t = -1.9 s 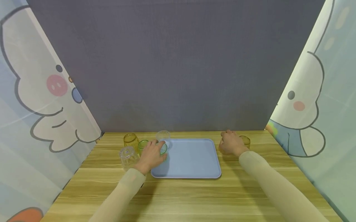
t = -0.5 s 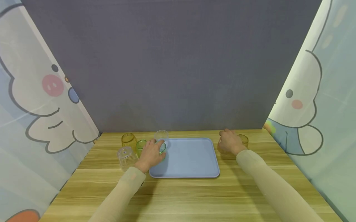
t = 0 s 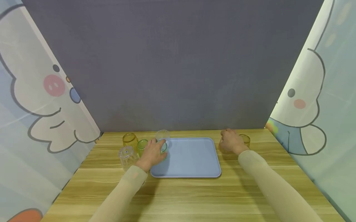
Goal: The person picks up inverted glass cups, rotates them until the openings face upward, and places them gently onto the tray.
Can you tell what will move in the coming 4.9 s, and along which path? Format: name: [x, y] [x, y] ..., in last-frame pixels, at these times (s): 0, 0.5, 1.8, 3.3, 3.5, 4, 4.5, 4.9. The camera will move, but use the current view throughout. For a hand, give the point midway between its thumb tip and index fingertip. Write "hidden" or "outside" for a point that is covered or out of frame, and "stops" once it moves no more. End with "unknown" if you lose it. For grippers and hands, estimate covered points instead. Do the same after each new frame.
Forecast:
pink glass cup: [225, 146] [224, 146] [223, 144] [218, 142] [217, 142] [215, 142] [212, 142] [211, 142]
right hand: [224, 138] [223, 140] [223, 139] [221, 138] [220, 138] [217, 139] [216, 140] [214, 139]

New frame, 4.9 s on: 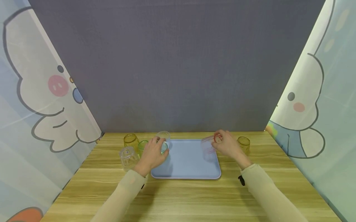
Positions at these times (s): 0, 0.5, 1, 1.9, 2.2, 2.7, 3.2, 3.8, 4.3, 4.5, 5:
pink glass cup: [211, 143] [208, 142] [206, 142] [201, 143] [199, 143] [197, 143] [195, 145] [193, 146] [191, 147] stops
left hand: [166, 147] [164, 142] [166, 143] [169, 142] [170, 142] [173, 143] [175, 143] [177, 143] [178, 144] [179, 145] [181, 146]
right hand: [214, 141] [213, 140] [211, 140] [206, 141] [206, 141] [203, 142] [202, 143] [200, 144] [198, 146] stops

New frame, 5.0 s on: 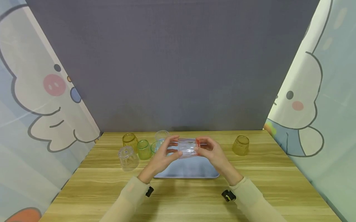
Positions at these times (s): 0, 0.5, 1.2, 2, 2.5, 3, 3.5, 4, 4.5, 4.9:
pink glass cup: [188, 147] [187, 147] [185, 146] [186, 144] [185, 143] [182, 142] [181, 141] [179, 140] stops
left hand: [180, 146] [181, 147] [179, 145] [179, 142] [180, 142] [179, 142] [179, 141] [178, 140] stops
right hand: [195, 147] [194, 147] [194, 145] [196, 141] [201, 141] [206, 142] [210, 141] [216, 140] [223, 139] [227, 137]

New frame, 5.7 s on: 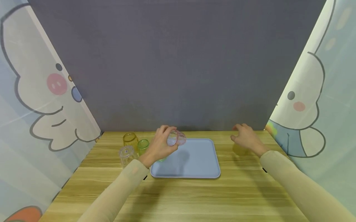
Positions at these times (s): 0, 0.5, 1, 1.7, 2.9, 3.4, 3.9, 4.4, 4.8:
right hand: [234, 135] [237, 136] [240, 138] stops

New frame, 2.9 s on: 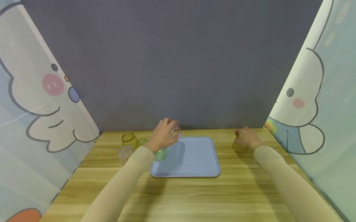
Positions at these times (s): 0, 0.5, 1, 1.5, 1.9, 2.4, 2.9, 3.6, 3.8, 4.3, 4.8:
left hand: [176, 132] [178, 132] [178, 134] [180, 137] stops

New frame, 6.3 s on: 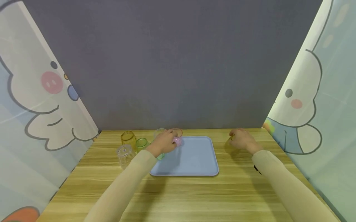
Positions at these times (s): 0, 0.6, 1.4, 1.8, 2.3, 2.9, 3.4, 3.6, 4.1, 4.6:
amber glass cup: [233, 143] [226, 142] [218, 143] [214, 144] [209, 145] [206, 144] [203, 144] [202, 144] [200, 144] [197, 144]
left hand: [176, 140] [174, 143] [175, 145] [176, 145] stops
right hand: [233, 141] [228, 139] [222, 141] [218, 141] [214, 142] [212, 140] [210, 140] [209, 141] [207, 141] [204, 141]

